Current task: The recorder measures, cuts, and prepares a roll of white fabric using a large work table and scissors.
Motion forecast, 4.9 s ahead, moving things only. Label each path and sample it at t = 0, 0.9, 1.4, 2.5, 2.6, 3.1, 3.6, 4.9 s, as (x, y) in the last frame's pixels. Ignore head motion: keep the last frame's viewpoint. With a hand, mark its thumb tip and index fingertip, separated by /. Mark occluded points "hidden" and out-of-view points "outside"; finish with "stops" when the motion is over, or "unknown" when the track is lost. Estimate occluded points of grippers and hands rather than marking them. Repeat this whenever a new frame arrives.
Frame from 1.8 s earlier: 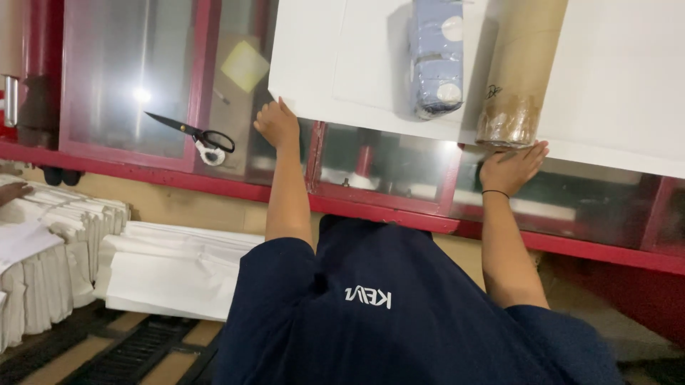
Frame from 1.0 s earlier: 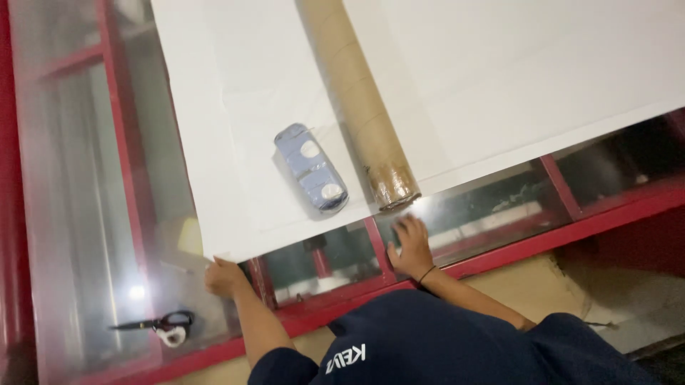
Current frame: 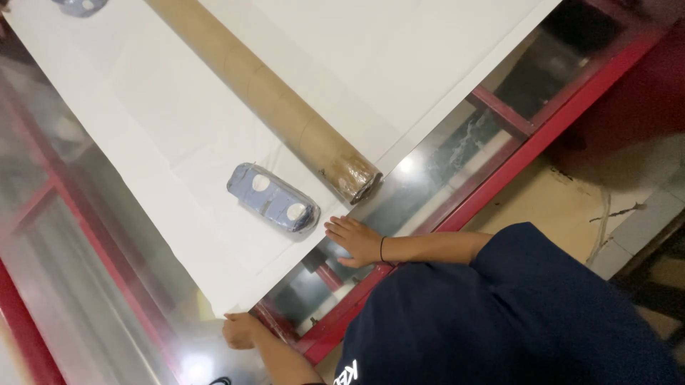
large white sheet: (278, 107) (280, 246) (294, 240) (318, 215) (318, 215) (318, 215) (276, 126) (319, 125)
left hand: (224, 313)/(233, 323) (226, 312)/(234, 320) (288, 270)/(267, 277) (418, 228)/(406, 207) (415, 231)/(401, 207) (361, 238)/(348, 218) (269, 272)/(252, 281) (279, 270)/(279, 280)
right hand: (340, 260)/(327, 231) (420, 281)/(423, 281) (387, 263)/(384, 256) (365, 265)/(360, 262) (367, 262)/(362, 258) (371, 300)/(370, 297) (328, 255)/(323, 230) (344, 246)/(340, 220)

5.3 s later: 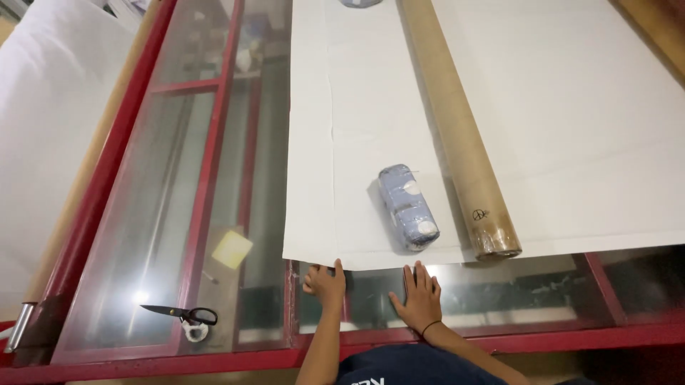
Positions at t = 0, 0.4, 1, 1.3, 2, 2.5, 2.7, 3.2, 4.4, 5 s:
blue polka-dot wrapped weight: (409, 206) (409, 206) (409, 206) (409, 206) (429, 199) (423, 200) (420, 200) (431, 194) stops
large white sheet: (471, 128) (468, 123) (393, 221) (354, 207) (397, 168) (413, 161) (413, 157) (410, 177) (424, 174) (429, 175)
left hand: (339, 263)/(331, 267) (331, 261)/(328, 274) (335, 262)/(330, 279) (368, 228)/(365, 211) (402, 230)/(384, 206) (395, 234)/(383, 210) (400, 236)/(384, 213) (387, 246)/(373, 224) (406, 279)/(394, 253) (405, 279)/(396, 253)
right hand: (392, 295)/(407, 266) (390, 292)/(404, 262) (406, 277)/(417, 255) (396, 275)/(406, 251) (418, 226)/(428, 188) (402, 222)/(409, 189) (391, 218)/(400, 187) (421, 242)/(437, 220) (414, 286)/(435, 254) (412, 285)/(436, 254)

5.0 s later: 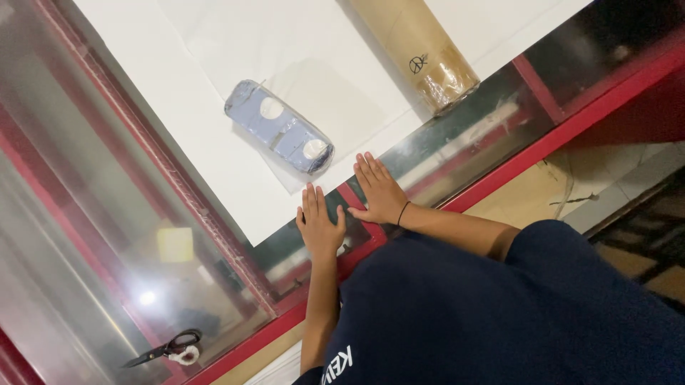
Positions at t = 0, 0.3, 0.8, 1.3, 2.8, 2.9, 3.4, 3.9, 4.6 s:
large white sheet: (300, 75) (295, 70) (296, 24) (318, 9) (318, 9) (318, 9) (312, 22) (296, 29) (312, 48)
right hand: (350, 210)/(358, 163) (353, 209)/(362, 163) (353, 210)/(360, 163) (354, 211)/(357, 166) (353, 211)/(355, 167) (353, 211)/(354, 168) (353, 213)/(352, 173) (351, 212)/(353, 179) (353, 214)/(356, 185)

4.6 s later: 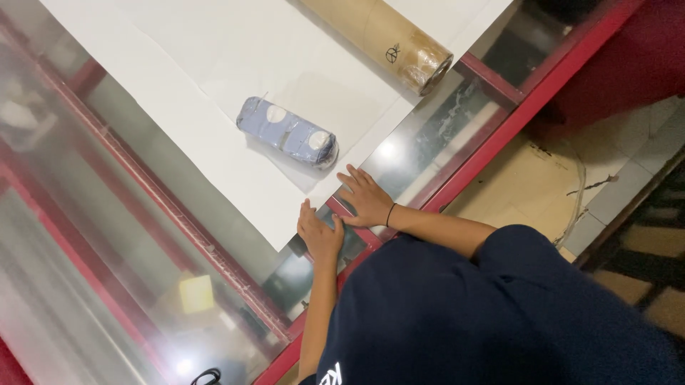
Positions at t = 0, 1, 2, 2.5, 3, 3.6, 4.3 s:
large white sheet: (278, 75) (289, 63) (315, 35) (298, 20) (303, 30) (309, 27) (317, 24)

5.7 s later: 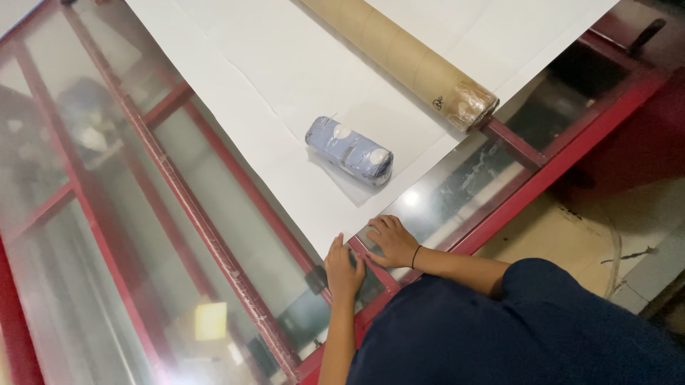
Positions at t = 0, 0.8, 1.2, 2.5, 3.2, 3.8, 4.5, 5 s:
large white sheet: (359, 80) (355, 65) (350, 104) (326, 113) stops
left hand: (357, 255)/(350, 249) (355, 261)/(349, 252) (375, 252)/(366, 242) (419, 232)/(395, 224) (430, 206)/(407, 202) (455, 279)/(475, 288) (431, 319)/(445, 330) outside
right hand: (370, 255)/(369, 233) (365, 260)/(365, 233) (376, 257)/(374, 239) (420, 229)/(395, 208) (441, 215)/(413, 191) (484, 247)/(495, 253) (486, 221)/(486, 235) (455, 276)/(454, 283)

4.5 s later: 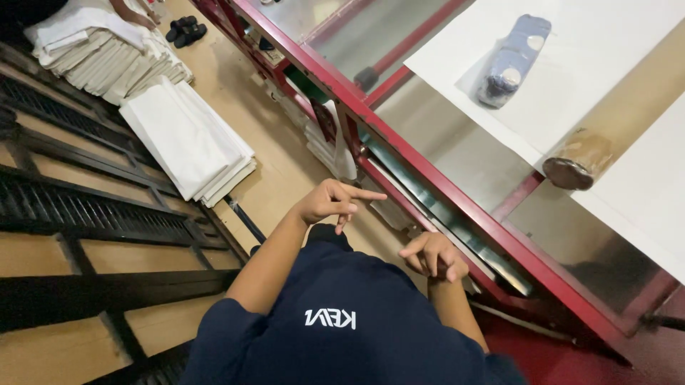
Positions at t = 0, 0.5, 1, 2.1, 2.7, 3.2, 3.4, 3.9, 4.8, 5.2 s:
cream folded fabric: hidden hidden hidden (421, 115) (421, 115) (378, 97) (386, 94) (426, 102) (548, 197) (503, 149)
left hand: (352, 206)/(341, 220) (315, 161)/(309, 175) (304, 128)/(290, 135) (323, 135)/(310, 142) (313, 138)/(316, 138) (381, 162)/(380, 138) (378, 147)/(371, 129) (389, 149)/(379, 145) (402, 149)/(394, 143) (441, 143)/(437, 114)
right hand: (451, 267)/(432, 268) (392, 234)/(381, 235) (373, 204)/(350, 203) (367, 173)/(355, 187) (335, 196)/(334, 198) (377, 131)/(384, 121) (380, 108)/(384, 88) (451, 77)/(455, 74) (498, 189)/(515, 206) (497, 193)/(544, 175)

